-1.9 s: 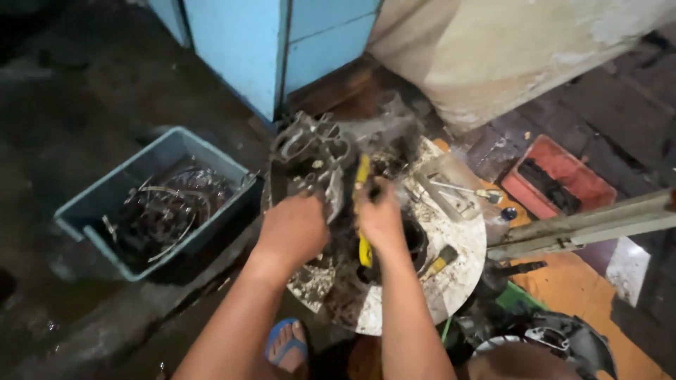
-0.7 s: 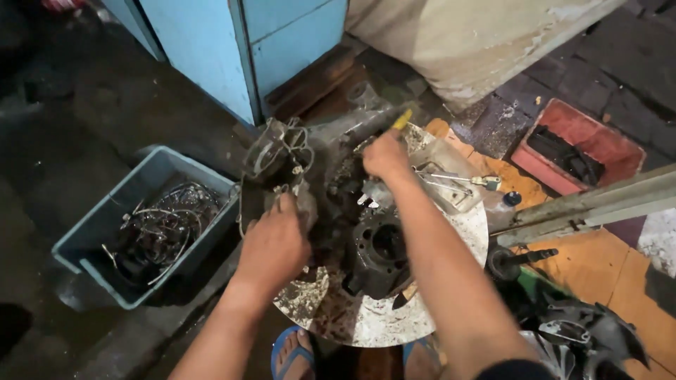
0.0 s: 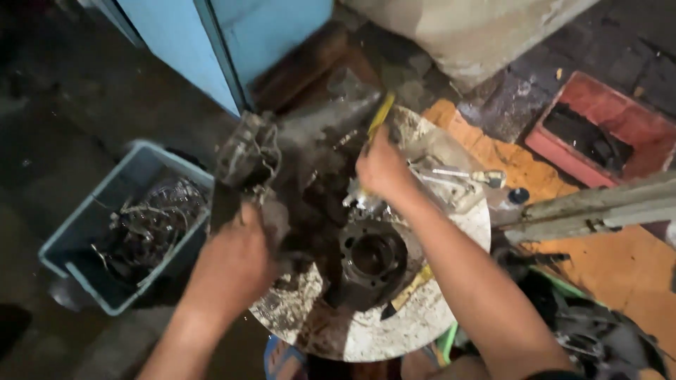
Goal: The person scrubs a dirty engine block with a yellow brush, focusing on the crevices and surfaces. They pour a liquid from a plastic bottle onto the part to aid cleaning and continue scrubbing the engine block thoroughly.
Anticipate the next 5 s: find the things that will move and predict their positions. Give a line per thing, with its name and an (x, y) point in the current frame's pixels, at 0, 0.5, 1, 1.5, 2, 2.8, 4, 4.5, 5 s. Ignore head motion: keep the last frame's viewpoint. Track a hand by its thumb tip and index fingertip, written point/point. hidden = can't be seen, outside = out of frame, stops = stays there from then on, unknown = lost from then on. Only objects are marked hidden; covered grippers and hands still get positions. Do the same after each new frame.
yellow scrub brush: (372, 137) (376, 133) (368, 137) (378, 140) (367, 137) (363, 123) (390, 99) (376, 106) (407, 100)
dirty metal engine block casing: (280, 171) (285, 176) (291, 172) (295, 170) (291, 166) (286, 174) stops
left hand: (271, 254)/(252, 224) (292, 243)/(252, 209) (288, 198)/(270, 145) (276, 211)/(269, 153) (275, 217)/(268, 153) (276, 207)/(258, 163) (284, 200)/(270, 179) stops
right hand: (366, 153)/(373, 137) (368, 162)/(385, 124) (359, 163)/(370, 139) (370, 172)/(374, 145) (361, 162)/(364, 143) (369, 177)/(365, 132) (397, 104)/(393, 88) (387, 122)/(375, 100) (409, 123)/(409, 92)

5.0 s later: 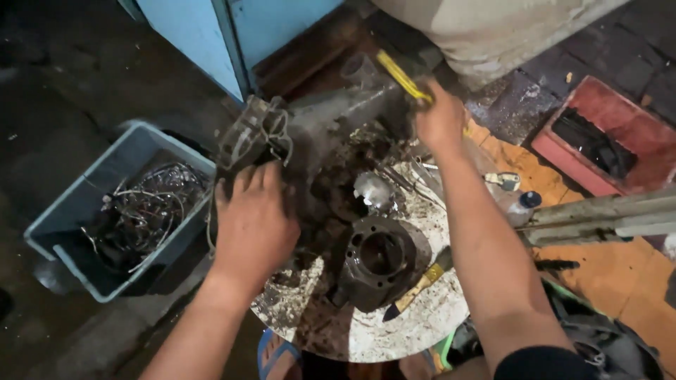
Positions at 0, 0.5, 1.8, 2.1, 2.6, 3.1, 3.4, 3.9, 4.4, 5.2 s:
yellow scrub brush: (419, 93) (395, 93) (314, 184) (327, 167) (339, 175) (319, 201) (316, 230) (312, 238) (311, 241) (310, 179)
dirty metal engine block casing: (294, 158) (292, 157) (274, 181) (273, 182) (276, 182) (272, 184) (274, 183) stops
left hand: (291, 192)/(276, 168) (290, 191)/(277, 167) (266, 236)/(264, 228) (266, 235)/(269, 226) (268, 243)/(267, 232) (264, 234)/(267, 234) (267, 237)/(269, 230) (265, 234)/(270, 225) (257, 236)/(261, 238) (259, 242)/(260, 237)
right hand: (420, 117)/(422, 85) (406, 121)/(404, 86) (311, 219)/(325, 181) (330, 184)/(329, 173) (339, 173)/(338, 166) (317, 199)/(318, 190) (308, 229)/(305, 214) (309, 253)/(311, 234) (316, 257)/(315, 239) (301, 185)/(298, 172)

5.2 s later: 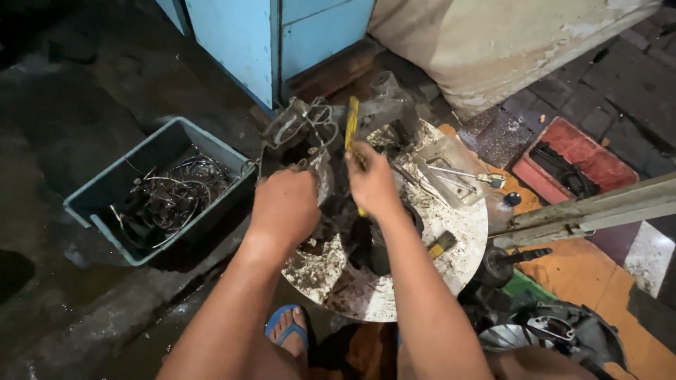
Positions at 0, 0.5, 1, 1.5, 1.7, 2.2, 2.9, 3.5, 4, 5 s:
yellow scrub brush: (353, 153) (346, 169) (340, 200) (343, 203) (355, 212) (347, 208) (345, 196) (328, 213) (341, 208) (342, 196)
left hand: (306, 202)/(305, 200) (304, 199)/(306, 199) (304, 200)/(307, 201) (310, 209)/(307, 203) (308, 202)/(309, 200) (307, 198)/(308, 196) (303, 203)/(301, 200) (292, 205)/(294, 204) (290, 208)/(285, 213) (298, 200)/(294, 207)
right hand: (348, 156)/(343, 149) (341, 179)/(340, 169) (337, 209)/(328, 196) (347, 212)/(339, 193) (349, 227)/(342, 205) (346, 224)/(343, 199) (345, 212)/(335, 193) (322, 248)/(325, 217) (335, 231)/(340, 204) (343, 184)/(339, 178)

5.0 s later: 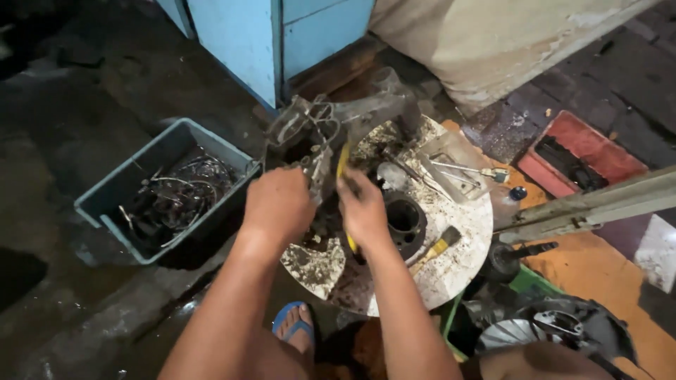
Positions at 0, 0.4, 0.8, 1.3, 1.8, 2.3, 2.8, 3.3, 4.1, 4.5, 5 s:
yellow scrub brush: (344, 192) (329, 196) (344, 191) (345, 183) (344, 190) (349, 191) (355, 170) (349, 176) (338, 204) (340, 212) (328, 245)
left hand: (301, 196)/(297, 204) (306, 207)/(303, 202) (304, 199)/(300, 203) (309, 203)/(303, 199) (308, 198)/(305, 199) (320, 214)/(309, 189) (322, 216)/(313, 177) (314, 199)/(312, 180) (310, 207)/(308, 194) (311, 203)/(308, 190) (294, 204)/(302, 203)
right hand: (345, 180)/(342, 174) (328, 218)/(327, 190) (348, 221)/(343, 188) (353, 216)/(339, 184) (335, 192)/(333, 188) (334, 200)/(332, 188) (354, 158)/(353, 149) (341, 168)/(342, 157) (339, 197)/(337, 181) (341, 196)/(335, 180) (321, 267)/(327, 259)

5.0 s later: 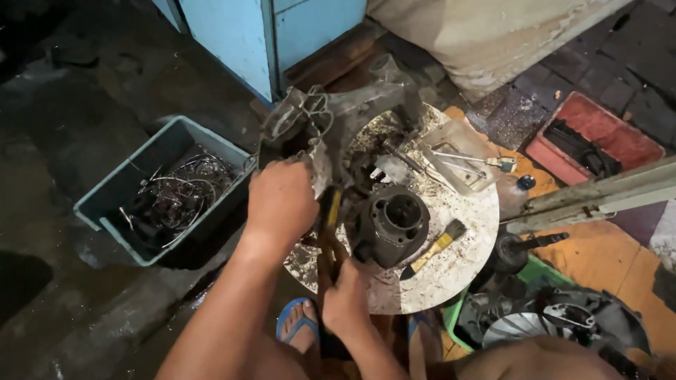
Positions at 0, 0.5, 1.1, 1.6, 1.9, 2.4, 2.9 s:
yellow scrub brush: (328, 241) (333, 229) (307, 240) (303, 261) (314, 254) (299, 286) (354, 220)
left hand: (291, 200)/(298, 198) (290, 198)/(295, 198) (304, 199)/(297, 196) (285, 209)/(295, 204) (285, 208)/(289, 208) (286, 201)/(287, 205) (293, 197)/(294, 198)
right hand: (321, 263)/(328, 255) (325, 233)/(339, 217) (298, 246)/(319, 215) (296, 264)/(315, 250) (313, 254)/(326, 232) (295, 304)/(292, 269) (361, 238)/(361, 234)

